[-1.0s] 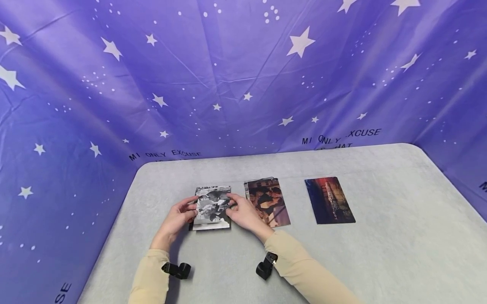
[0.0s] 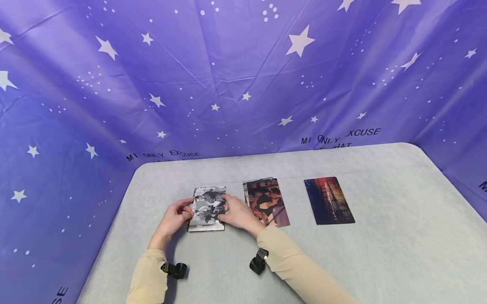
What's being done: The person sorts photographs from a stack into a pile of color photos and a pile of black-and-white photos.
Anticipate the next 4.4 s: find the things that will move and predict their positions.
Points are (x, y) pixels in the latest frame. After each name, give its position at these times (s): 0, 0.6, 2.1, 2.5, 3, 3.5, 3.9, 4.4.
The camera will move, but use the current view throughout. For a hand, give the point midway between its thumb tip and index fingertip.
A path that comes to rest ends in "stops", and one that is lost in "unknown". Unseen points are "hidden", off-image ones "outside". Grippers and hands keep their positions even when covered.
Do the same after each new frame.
left hand: (194, 208) (193, 208) (199, 206) (210, 204) (223, 205) (240, 208) (247, 209) (251, 207)
right hand: (222, 207) (221, 209) (240, 202) (252, 200) (263, 197) (274, 196) (283, 197) (287, 201)

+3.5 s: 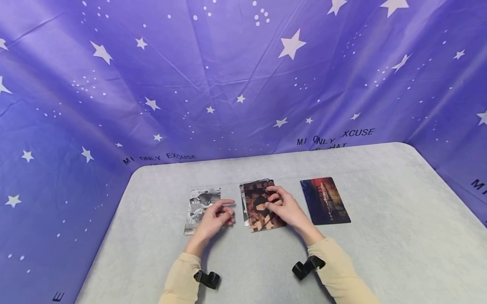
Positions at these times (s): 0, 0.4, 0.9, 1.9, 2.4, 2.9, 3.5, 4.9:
red-brown color photo of people: (263, 205) (263, 205) (265, 205) (271, 207) (277, 209) (284, 207) (292, 204) (316, 204)
left hand: (236, 209) (244, 211) (248, 208) (254, 210) (262, 207) (269, 202) (277, 200) (301, 200)
right hand: (270, 197) (279, 197) (283, 202) (290, 203) (296, 203) (302, 200) (308, 200) (333, 198)

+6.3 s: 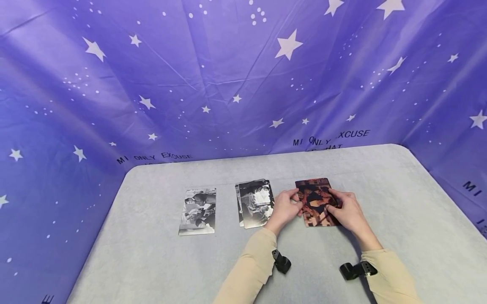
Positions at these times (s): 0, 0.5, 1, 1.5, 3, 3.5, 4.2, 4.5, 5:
left hand: (304, 197) (304, 198) (294, 197) (282, 199) (245, 205) stops
right hand: (334, 199) (337, 196) (332, 197) (319, 199) (285, 204) (278, 205) (277, 207) (276, 207) (270, 204)

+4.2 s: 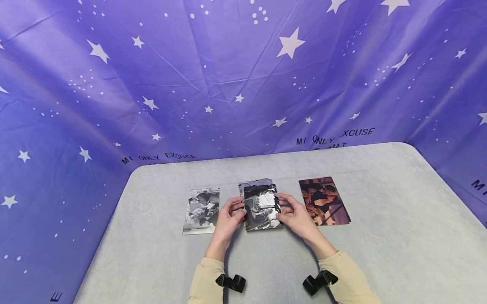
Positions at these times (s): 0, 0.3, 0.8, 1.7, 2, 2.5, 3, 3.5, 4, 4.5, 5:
dark black-and-white photo: (262, 207) (262, 208) (255, 207) (240, 205) (237, 204) (229, 204) (218, 206) (211, 209) (205, 211) stops
left hand: (247, 206) (249, 208) (246, 206) (229, 203) (226, 202) (218, 202) (207, 205) (199, 208) (191, 210) stops
right hand: (280, 206) (279, 207) (273, 203) (255, 201) (251, 200) (242, 198) (231, 201) (225, 206) (218, 208) (217, 209) (221, 212)

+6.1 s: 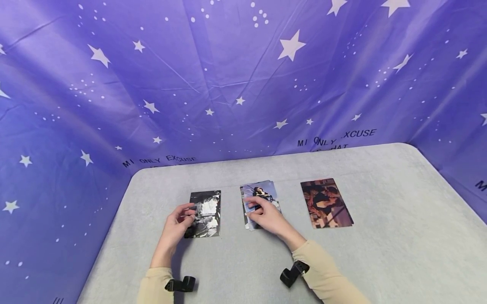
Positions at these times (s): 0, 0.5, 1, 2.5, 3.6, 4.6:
left hand: (196, 212) (202, 211) (211, 212) (245, 212) (244, 214) (254, 209)
right hand: (250, 209) (263, 205) (274, 203) (282, 202) (278, 207) (285, 204)

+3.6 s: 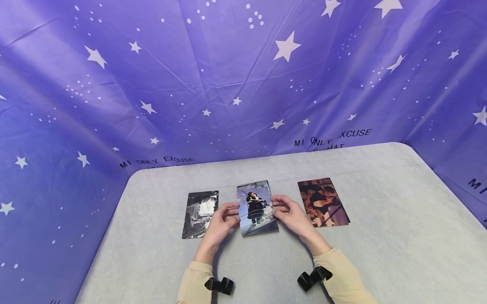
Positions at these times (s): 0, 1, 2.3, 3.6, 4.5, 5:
blue color photo of a figure in black: (256, 209) (265, 209) (281, 204) (296, 201) (312, 201) (319, 203)
left hand: (242, 214) (251, 209) (267, 203) (282, 199) (300, 200) (307, 202)
right hand: (275, 206) (282, 204) (300, 198) (317, 196) (335, 195) (341, 200)

